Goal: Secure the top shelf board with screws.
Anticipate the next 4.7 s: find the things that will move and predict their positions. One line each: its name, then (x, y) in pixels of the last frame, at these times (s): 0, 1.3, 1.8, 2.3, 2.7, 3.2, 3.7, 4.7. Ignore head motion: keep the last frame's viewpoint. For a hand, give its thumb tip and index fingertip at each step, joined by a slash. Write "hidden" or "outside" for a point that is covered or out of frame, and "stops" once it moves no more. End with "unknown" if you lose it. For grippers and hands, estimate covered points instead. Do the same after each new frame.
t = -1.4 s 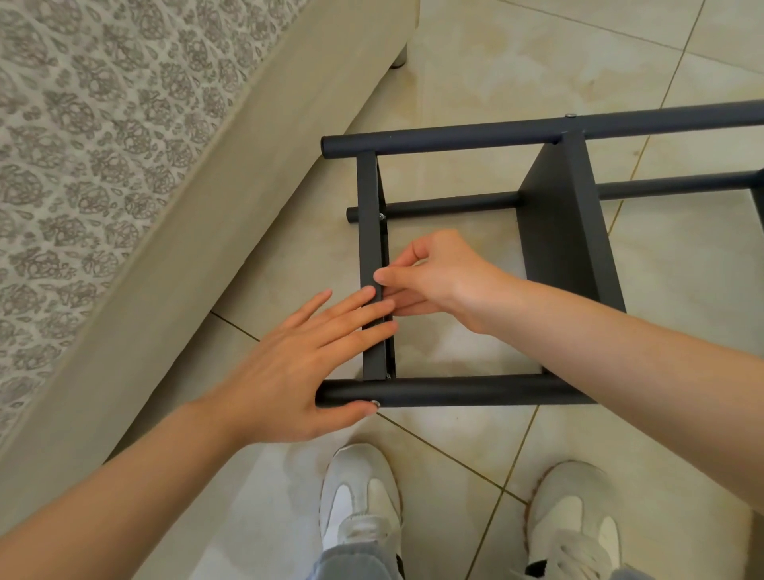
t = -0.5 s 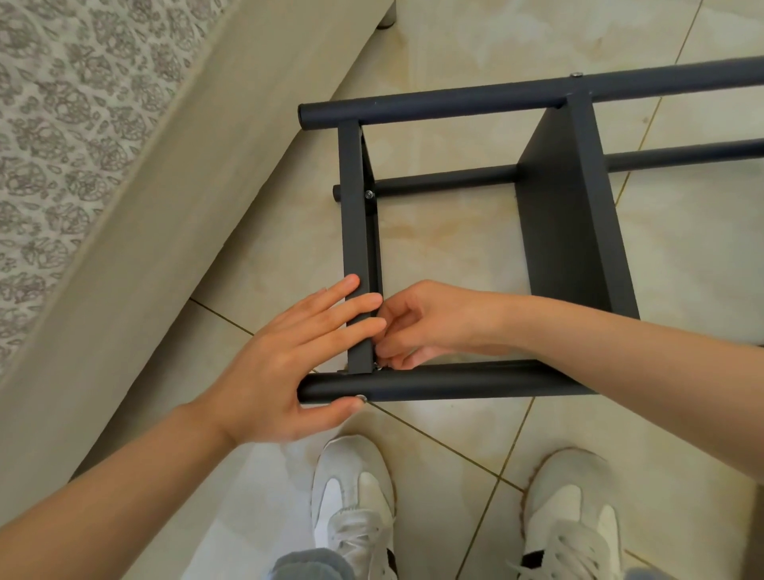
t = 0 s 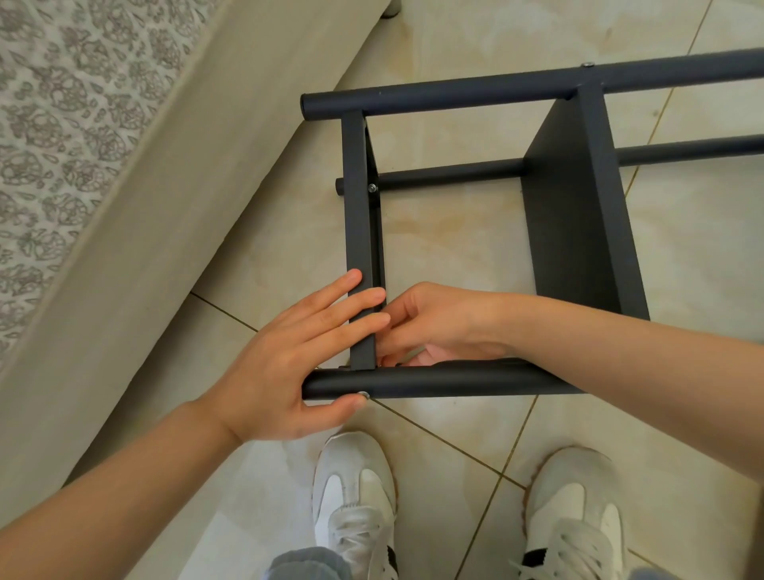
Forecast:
right hand: (372, 354)/(361, 358) (371, 358)/(361, 370) stops

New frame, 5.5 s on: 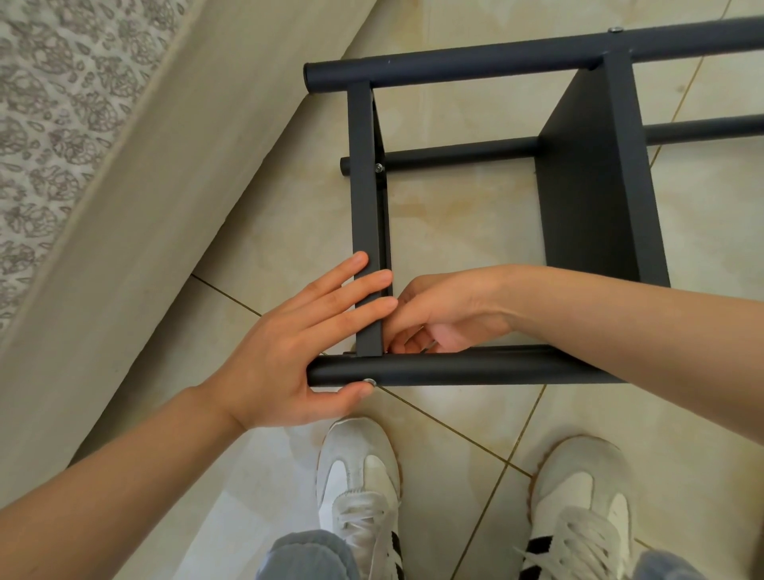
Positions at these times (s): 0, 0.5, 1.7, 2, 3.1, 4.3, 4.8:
black three-tier shelf rack: (599, 191) (599, 193) (598, 193) (600, 190) (621, 216) hidden hidden
left hand: (378, 369)/(387, 292) (378, 368)/(388, 292) (379, 368)/(389, 292) (376, 370)/(389, 289) (407, 339)/(387, 309) unknown
right hand: (376, 348)/(367, 358) (377, 348)/(365, 359) (377, 350)/(362, 360) (377, 342)/(367, 356) (439, 358)/(421, 343) unknown

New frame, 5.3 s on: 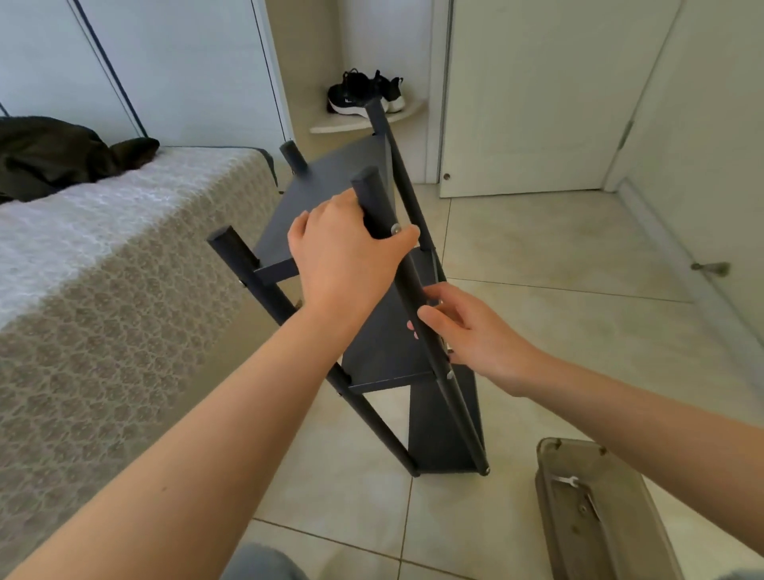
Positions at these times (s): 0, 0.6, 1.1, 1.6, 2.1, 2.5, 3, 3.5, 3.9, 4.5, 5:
black three-tier shelf rack: (388, 335) (467, 391) (471, 375) (481, 386) (441, 369) (451, 361) (480, 361) (487, 363) (480, 367) (485, 361) (490, 364)
left hand: (407, 213)/(381, 209) (521, 281)/(473, 246) (528, 323)/(496, 273) (454, 363)/(463, 282) (402, 329)/(372, 241) (362, 283)/(333, 215) (360, 246)/(358, 238) (462, 298)/(438, 310) (619, 255)/(587, 269) (615, 271)/(636, 320) (620, 272)/(669, 319)
right hand: (417, 305)/(408, 295) (486, 357)/(474, 337) (472, 393)/(468, 373) (559, 286)/(577, 273) (550, 280)/(557, 268) (565, 306)/(576, 283) (600, 353)/(600, 324) (599, 347)/(602, 315) (589, 352)/(590, 322) (590, 354)/(587, 324) (589, 356)/(583, 327)

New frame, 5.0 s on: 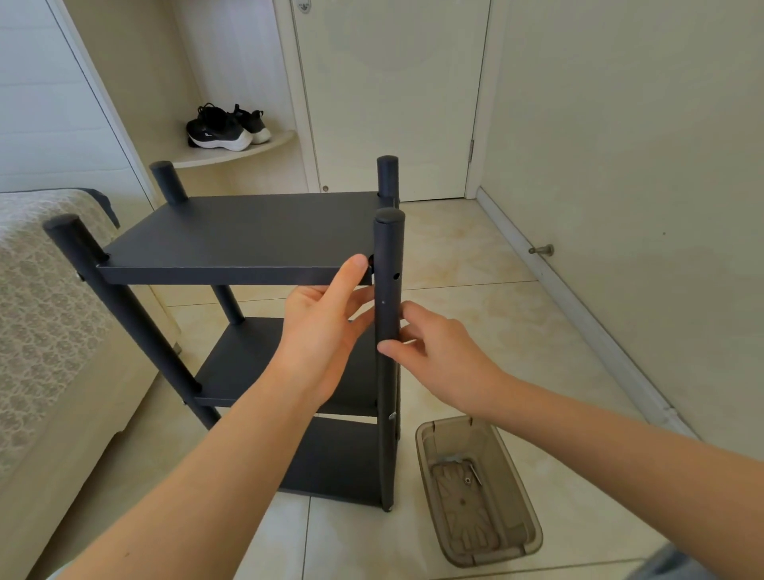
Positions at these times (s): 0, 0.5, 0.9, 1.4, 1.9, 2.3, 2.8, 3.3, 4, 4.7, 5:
black three-tier shelf rack: (275, 362) (275, 361) (276, 357) (292, 339) (293, 336) (287, 341) (279, 348) (278, 357) (270, 348) stops
long silver screw: (475, 474) (475, 474) hidden hidden hidden hidden (424, 387) (428, 287) (422, 287) (410, 278) (410, 275)
left hand: (367, 259)/(386, 290) (363, 255)/(364, 267) (360, 254)/(357, 271) (367, 257)/(354, 270) (364, 259)/(355, 271) (367, 258)/(350, 266) (367, 251)/(362, 279) (362, 252)/(368, 267) (369, 260)/(358, 299) (367, 256)/(367, 303) (368, 258)/(364, 306)
right hand: (375, 337)/(375, 313) (451, 435)/(446, 424) (469, 463)/(478, 467) (472, 479)/(471, 468) (469, 483)/(463, 470) (466, 473)/(459, 471) (424, 388)/(430, 382) (424, 306)/(441, 297) (419, 305)/(429, 295) (405, 289)/(413, 281) (400, 282)/(408, 274)

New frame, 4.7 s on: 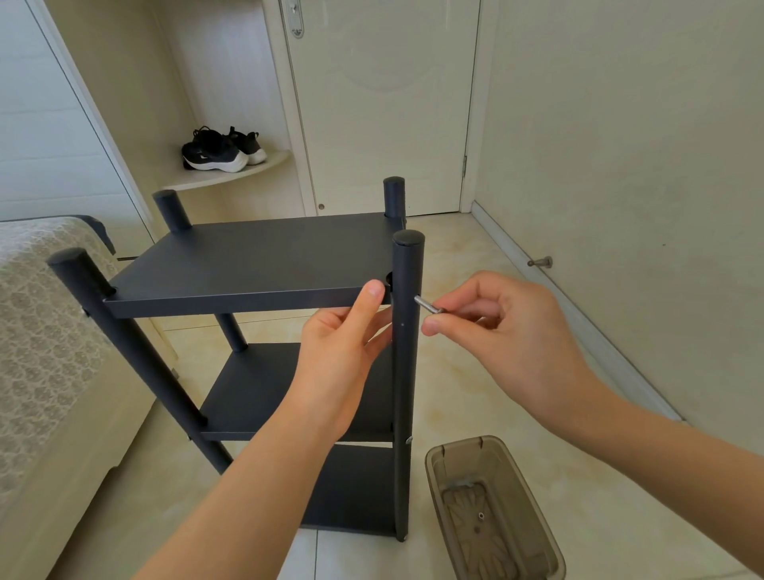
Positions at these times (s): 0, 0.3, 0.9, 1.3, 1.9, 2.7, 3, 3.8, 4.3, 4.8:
black three-tier shelf rack: (283, 386) (285, 388) (285, 389) (286, 389) (284, 389) (284, 388) (285, 388) (283, 390) (287, 391) (265, 391)
long silver screw: (427, 306) (426, 303) (423, 301) (420, 298) stops
left hand: (381, 284)/(385, 335) (383, 287)/(381, 337) (382, 286)/(381, 329) (383, 283)/(387, 332) (384, 279)/(380, 328) (385, 278)/(399, 315) (386, 277)/(398, 324) (383, 280)/(395, 316) (385, 284)/(396, 300) (383, 288)/(382, 329)
right hand: (423, 317)/(431, 309) (417, 311)/(425, 302) (414, 310)/(422, 303) (409, 300)/(428, 295) (405, 294)/(422, 295) (419, 292)/(419, 292) (422, 289)/(422, 294) (420, 292)/(425, 298) (413, 286)/(410, 243) (414, 291)/(389, 257)

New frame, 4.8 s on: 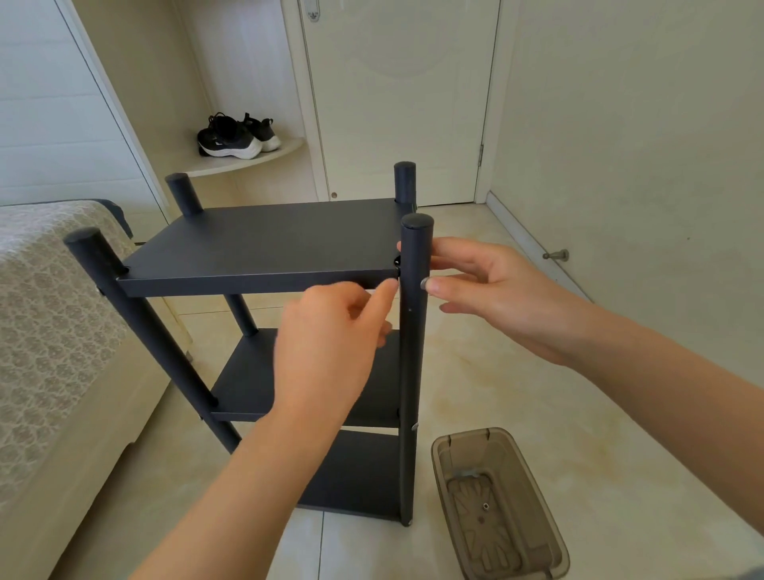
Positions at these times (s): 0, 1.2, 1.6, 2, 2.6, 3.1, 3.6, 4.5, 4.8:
black three-tier shelf rack: (272, 373) (275, 370) (275, 371) (278, 371) (288, 373) (307, 360) (325, 348) (308, 358) (301, 372)
small silver nut: (485, 506) (485, 506) (485, 506) (485, 506) (485, 506) hidden hidden hidden (455, 339)
left hand: (392, 274)/(390, 317) (431, 272)/(409, 243) (430, 274)/(403, 242) (429, 273)/(398, 243) (427, 268)/(396, 258) (421, 268)/(389, 277) (425, 269)/(392, 276) (436, 261)/(401, 251) (438, 265)/(401, 247)
right hand: (423, 278)/(399, 243) (403, 247)/(387, 263) (403, 252)/(388, 261) (408, 249)/(384, 259) (481, 404)/(477, 412) (487, 500)/(485, 491) (478, 480)/(473, 499) (457, 391)/(455, 386) (452, 332)/(442, 334)

